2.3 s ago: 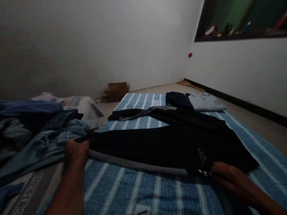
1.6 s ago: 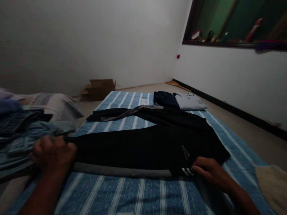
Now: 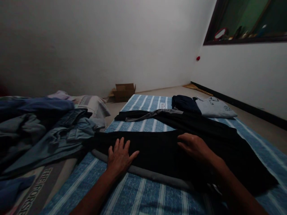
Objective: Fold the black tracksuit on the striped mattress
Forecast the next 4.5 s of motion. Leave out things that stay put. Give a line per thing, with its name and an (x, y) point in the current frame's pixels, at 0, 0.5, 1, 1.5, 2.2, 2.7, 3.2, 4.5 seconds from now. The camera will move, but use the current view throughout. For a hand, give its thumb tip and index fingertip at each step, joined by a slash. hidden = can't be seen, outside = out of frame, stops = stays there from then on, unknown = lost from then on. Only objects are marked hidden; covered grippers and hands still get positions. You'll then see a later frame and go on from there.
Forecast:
black tracksuit pants with grey stripes: (174, 143) (171, 145) (171, 142) (172, 137) (175, 137) (174, 135) (174, 135) (171, 141)
left hand: (136, 151)/(128, 142) (134, 153)/(127, 141) (164, 157)/(167, 145) (173, 164)/(176, 149) (170, 142)/(172, 138) (142, 115)/(142, 117) (141, 102)/(139, 103) (126, 134)/(126, 130)
right hand: (181, 143)/(178, 141) (169, 136)/(167, 134) (175, 132)/(172, 131) (176, 133)/(174, 130) (176, 125)/(175, 125) (193, 117)/(192, 116) (198, 120)/(198, 118) (221, 150)/(220, 147)

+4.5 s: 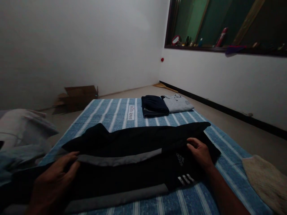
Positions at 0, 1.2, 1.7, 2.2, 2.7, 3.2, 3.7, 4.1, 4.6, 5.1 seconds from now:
black tracksuit pants with grey stripes: (139, 154) (134, 159) (134, 159) (134, 159) (138, 145) (138, 147) (137, 147) (135, 148) (136, 150) (136, 153)
left hand: (79, 161)/(80, 155) (120, 169)/(121, 156) (100, 175)/(96, 163) (159, 160)/(162, 155) (170, 153)/(170, 144) (172, 154)/(171, 143) (181, 150)/(177, 140) (178, 147)/(177, 140) (180, 150)/(177, 140) (181, 151)/(180, 142)
right hand: (188, 144)/(187, 141) (165, 171)/(161, 157) (172, 166)/(169, 154) (188, 141)/(187, 139) (199, 128)/(201, 130) (203, 127)/(205, 127) (205, 133)/(209, 135) (208, 134)/(211, 133) (187, 191)/(184, 170) (189, 177)/(182, 174)

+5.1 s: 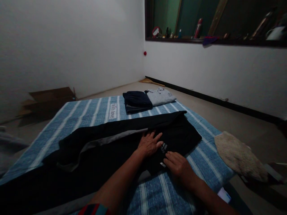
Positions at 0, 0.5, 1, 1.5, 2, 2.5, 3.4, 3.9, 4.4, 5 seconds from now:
left hand: (162, 141)/(162, 134) (161, 138)/(160, 131) (163, 139)/(161, 131) (163, 138)/(161, 130) (164, 138)/(161, 129) (164, 139)/(160, 129) (164, 140)/(160, 130) (163, 141)/(159, 130) (162, 142)/(157, 133) (149, 144)/(146, 134)
right hand: (169, 163)/(163, 162) (170, 165)/(165, 166) (167, 161)/(167, 162) (161, 132)/(162, 132) (165, 131)/(167, 129) (166, 132)/(166, 133) (166, 133)/(171, 127) unknown

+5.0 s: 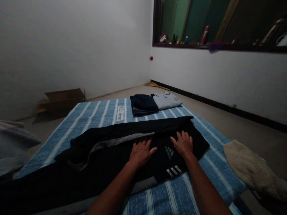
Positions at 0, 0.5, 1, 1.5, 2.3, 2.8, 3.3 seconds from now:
black tracksuit pants with grey stripes: (122, 153) (123, 152) (123, 153) (123, 155) (134, 162) (131, 162) (132, 162)
left hand: (156, 147)/(153, 137) (155, 147)/(152, 137) (156, 147)/(153, 137) (156, 148)/(153, 137) (118, 152)/(122, 152) (84, 161)/(91, 160) (78, 152)/(77, 156)
right hand: (173, 137)/(177, 133) (173, 132)/(171, 129) (174, 132)/(173, 133) (175, 131)/(174, 130) (175, 136)/(176, 130) (181, 130)/(187, 128) (179, 128)/(181, 127)

